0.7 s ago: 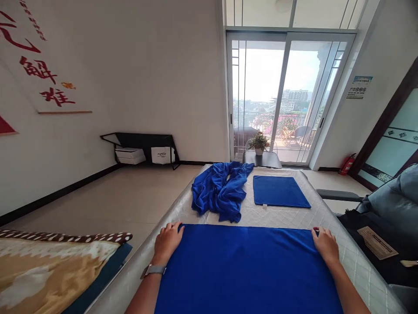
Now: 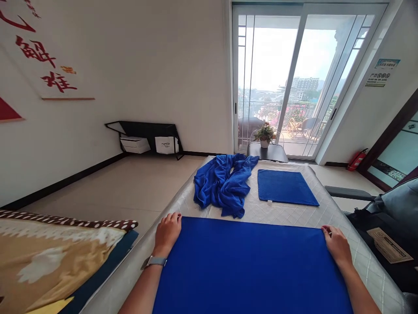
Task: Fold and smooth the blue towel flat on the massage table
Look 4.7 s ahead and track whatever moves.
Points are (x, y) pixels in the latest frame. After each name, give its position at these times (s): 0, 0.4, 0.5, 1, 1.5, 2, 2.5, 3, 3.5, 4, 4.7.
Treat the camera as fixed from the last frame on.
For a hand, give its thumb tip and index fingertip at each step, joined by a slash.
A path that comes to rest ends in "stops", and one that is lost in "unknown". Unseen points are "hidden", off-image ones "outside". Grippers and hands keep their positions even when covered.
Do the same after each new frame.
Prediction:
blue towel: (253, 265) (254, 265) (253, 264) (253, 267) (254, 280) stops
left hand: (180, 217)/(180, 216) (181, 218)/(183, 217) (181, 217)/(183, 216) (182, 218)/(186, 215) (187, 219)/(192, 218) (181, 218)/(188, 217) (180, 218)/(187, 216) (180, 220)/(188, 217) (197, 226)/(199, 214) stops
right hand: (323, 229)/(322, 229) (325, 231)/(321, 228) (326, 231)/(321, 229) (327, 232)/(323, 227) (279, 235)/(274, 224) (200, 245)/(205, 228) (275, 240)/(276, 226) (319, 243)/(316, 233) (248, 238)/(250, 223) (204, 240)/(212, 224) (313, 244)/(316, 232)

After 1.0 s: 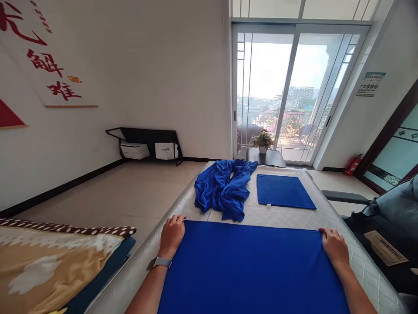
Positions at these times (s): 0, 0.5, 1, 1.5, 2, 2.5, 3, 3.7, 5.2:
blue towel: (253, 267) (255, 278) stops
left hand: (183, 221)/(187, 219) (188, 222)/(193, 221) (182, 221)/(189, 221) (181, 221)/(188, 219) (181, 224)/(189, 220) (198, 230)/(200, 218) stops
right hand: (324, 233)/(320, 229) (278, 236)/(272, 227) (201, 247)/(206, 231) (273, 242)/(275, 228) (316, 244)/(314, 235) (248, 240)/(249, 225) (205, 243)/(213, 226) (310, 245)/(314, 234) (273, 242)/(276, 229)

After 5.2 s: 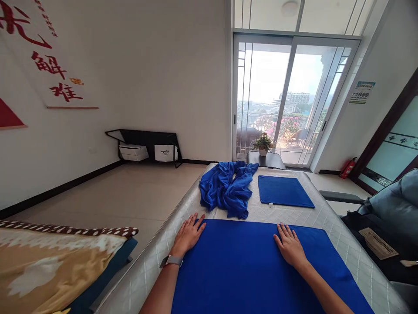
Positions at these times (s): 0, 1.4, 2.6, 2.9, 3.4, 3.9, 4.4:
right hand: (275, 237)/(278, 225) (237, 241)/(240, 227) (300, 232)/(302, 223) (230, 241)/(233, 227) (269, 237)/(273, 225) (318, 237)/(323, 228) (220, 258)/(227, 238)

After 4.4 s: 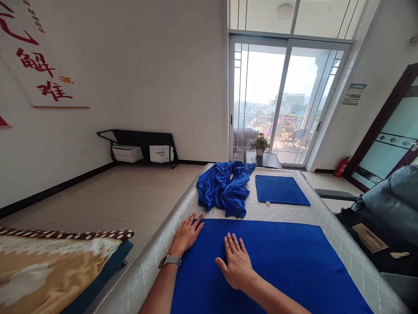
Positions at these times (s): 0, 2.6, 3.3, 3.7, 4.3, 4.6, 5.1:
blue towel: (264, 264) (264, 264) (259, 260) (263, 258) stops
right hand: (219, 256)/(225, 236) (332, 257)/(329, 249) (322, 224)/(321, 228) (323, 222)/(321, 224) (236, 219)/(233, 213) (228, 209)/(228, 204) (216, 217)/(217, 208)

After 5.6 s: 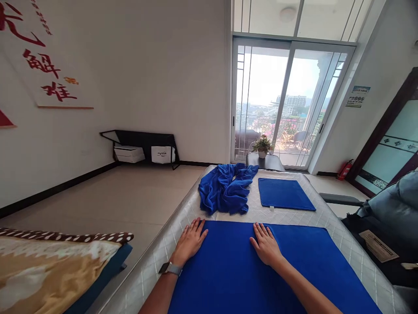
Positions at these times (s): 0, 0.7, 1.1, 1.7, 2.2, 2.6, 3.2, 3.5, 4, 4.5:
right hand: (250, 238)/(253, 224) (319, 238)/(324, 231) (271, 235)/(272, 224) (300, 238)/(303, 227) (319, 234)/(325, 229) (252, 235)/(253, 224) (278, 236)/(281, 225) (312, 240)/(315, 234) (262, 247)/(265, 231) (267, 263)/(271, 244)

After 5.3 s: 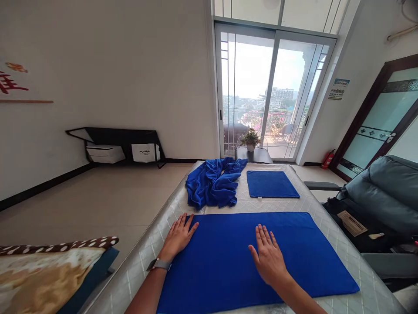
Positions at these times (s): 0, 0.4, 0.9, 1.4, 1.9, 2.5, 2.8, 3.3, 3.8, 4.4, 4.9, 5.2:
right hand: (252, 245)/(257, 228) (194, 277)/(202, 246) (281, 254)/(287, 239) (289, 241)/(292, 229) (241, 230)/(243, 217) (297, 220)/(302, 212) (299, 218)/(304, 211) (234, 231)/(234, 220) (256, 225)/(258, 214) (303, 222)/(307, 214) (244, 229)/(244, 218) (213, 236)/(218, 221)

